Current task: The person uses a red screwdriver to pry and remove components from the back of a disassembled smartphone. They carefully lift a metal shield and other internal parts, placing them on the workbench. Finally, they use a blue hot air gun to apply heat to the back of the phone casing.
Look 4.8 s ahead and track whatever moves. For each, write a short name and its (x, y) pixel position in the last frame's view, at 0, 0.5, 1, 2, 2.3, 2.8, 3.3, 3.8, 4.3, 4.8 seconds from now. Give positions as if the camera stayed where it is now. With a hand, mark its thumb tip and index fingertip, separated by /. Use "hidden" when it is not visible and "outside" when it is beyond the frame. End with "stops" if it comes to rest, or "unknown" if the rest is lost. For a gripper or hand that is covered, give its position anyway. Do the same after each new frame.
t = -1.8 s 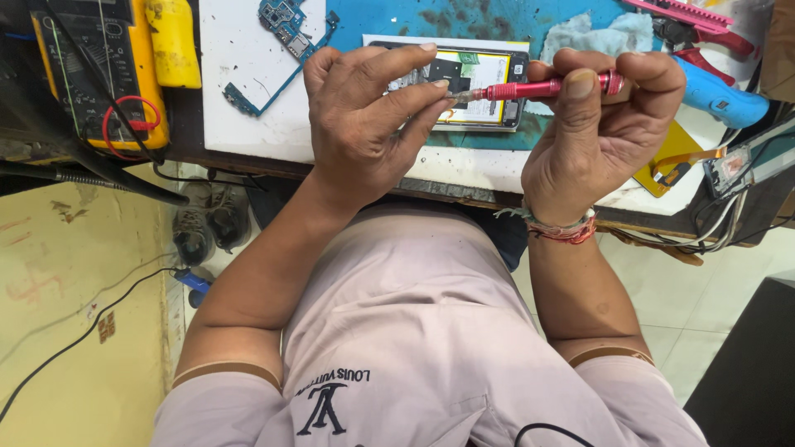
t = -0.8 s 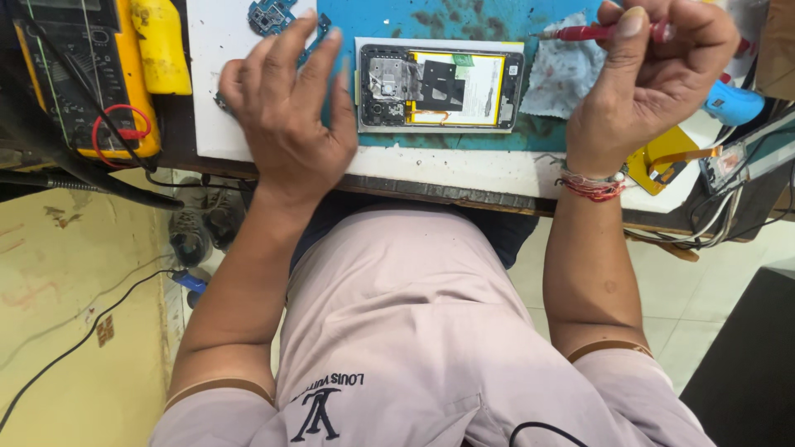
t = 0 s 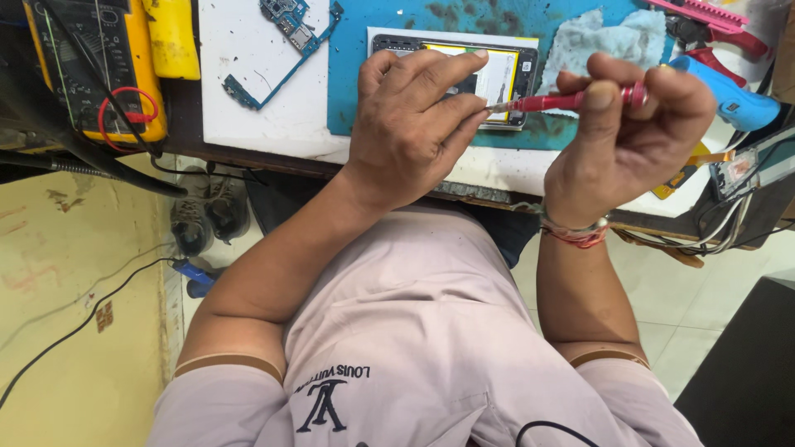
red screwdriver: (568, 101) (558, 111) (554, 112) (566, 106) (535, 79) (422, 54) (455, 44) (485, 35) (468, 68) (460, 84)
left hand: (478, 118)/(479, 104) (479, 117)/(474, 103) (480, 116)/(472, 106) (485, 163)/(481, 119) (500, 194)/(521, 142) (493, 190)/(499, 151) (498, 196)/(501, 156) (434, 141)/(412, 124) (400, 111)/(391, 97) (401, 107)/(390, 97)
right hand: (603, 92)/(652, 80) (579, 121)/(638, 83) (576, 120)/(639, 85) (586, 118)/(648, 87) (558, 86)/(609, 54) (431, 57)/(446, 5) (388, 56)/(382, 30) (514, 20)/outside (489, 60)/(523, 11) (476, 85)/(509, 42)

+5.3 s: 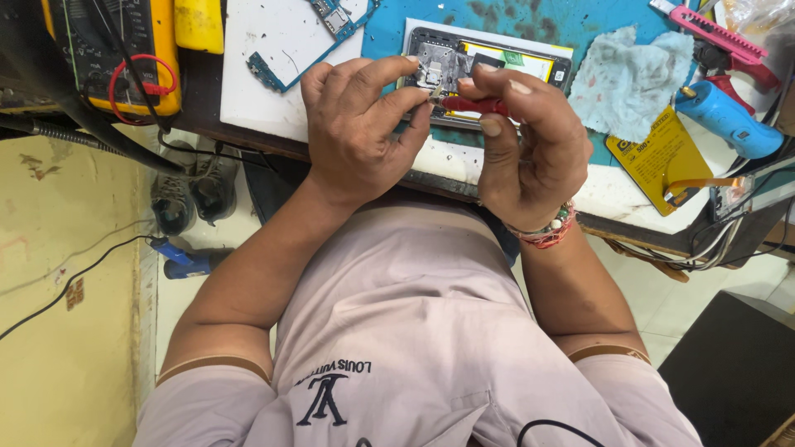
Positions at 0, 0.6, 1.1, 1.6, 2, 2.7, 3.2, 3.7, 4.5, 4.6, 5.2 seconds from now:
red screwdriver: (487, 107) (465, 55) (479, 58) (486, 64) (482, 61) (470, 44) (470, 46) (468, 47) (462, 50) (459, 53) hidden
left hand: (427, 107)/(420, 96) (447, 118)/(392, 33) (433, 99)/(413, 56) (424, 95)/(416, 84) (443, 101)/(406, 37) (452, 110)/(398, 28) stops
right hand: (494, 115)/(517, 85) (481, 55)/(486, 8) (497, 59)/(525, 7) (507, 66)/(540, 19) (495, 66)/(522, 18) (484, 43)/outside (481, 44)/outside (479, 47)/(500, 2) (472, 51)/(485, 8) (461, 53)/(474, 19) (437, 65)/(486, 53)

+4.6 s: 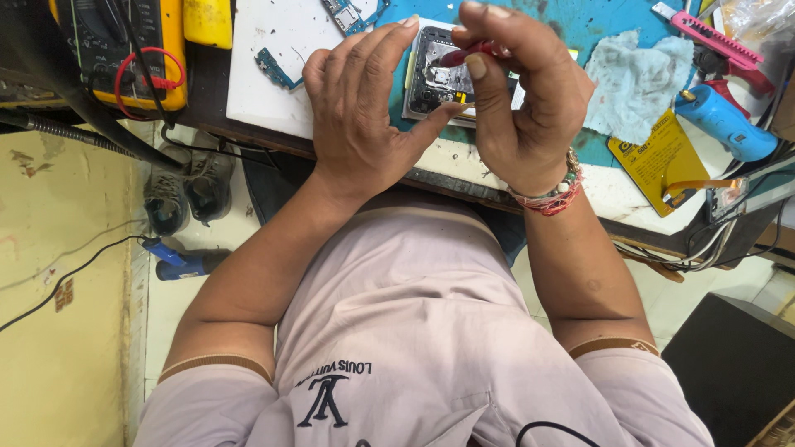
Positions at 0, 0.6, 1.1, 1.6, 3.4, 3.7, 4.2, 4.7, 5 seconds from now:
red screwdriver: (470, 53) hidden hidden hidden hidden (636, 14) (636, 14) (636, 14) hidden
gray phone back cover: hidden hidden hidden hidden hidden (522, 107) (476, 91) (464, 96) (449, 98)
blue handheld tool with metal rod: (724, 122) (724, 122) (724, 122) (724, 122) (724, 122) (724, 122) (776, 142) (675, 192) (684, 125)
light blue cleaning cloth: (635, 84) (635, 84) (635, 84) (635, 84) (635, 84) (635, 84) (705, 56) (721, 51) (708, 49)
left hand: (459, 112)/(408, 27) (456, 112)/(411, 30) (454, 115)/(414, 32) (456, 120)/(413, 32) (502, 132)/(477, 39) (509, 141)/(534, 119) (396, 54)/(517, 60) (392, 53)/(503, 37) (381, 66)/(487, 44)
right hand: (471, 54)/(486, 20) (446, 66)/(496, 55) (450, 60)/(495, 54) (453, 47)/(489, 37) unknown

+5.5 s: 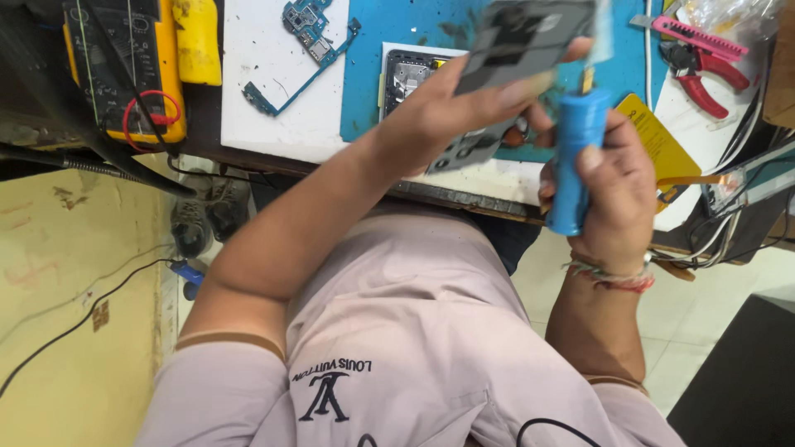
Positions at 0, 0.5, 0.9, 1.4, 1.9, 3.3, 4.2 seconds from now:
gray phone back cover: (512, 72) (619, 31) (511, 27) (475, 86) (440, 102) (441, 103) (429, 101)
blue handheld tool with metal rod: (575, 159) (594, 194) (562, 211) (538, 166) (495, 158) (466, 180) (462, 195)
light blue cleaning cloth: (601, 31) (680, 33) hidden hidden hidden hidden hidden
left hand: (512, 96)/(561, 55) outside/(642, 18) outside (418, 33)/(513, 38) (389, 73)/(470, 58) (392, 75)/(463, 48) (364, 58)/(457, 46)
right hand: (595, 150)/(582, 121) (597, 207)/(600, 172) (563, 220)/(577, 180) (519, 182)/(555, 155) (476, 171)/(513, 141) (445, 197)/(481, 156) (442, 209)/(478, 171)

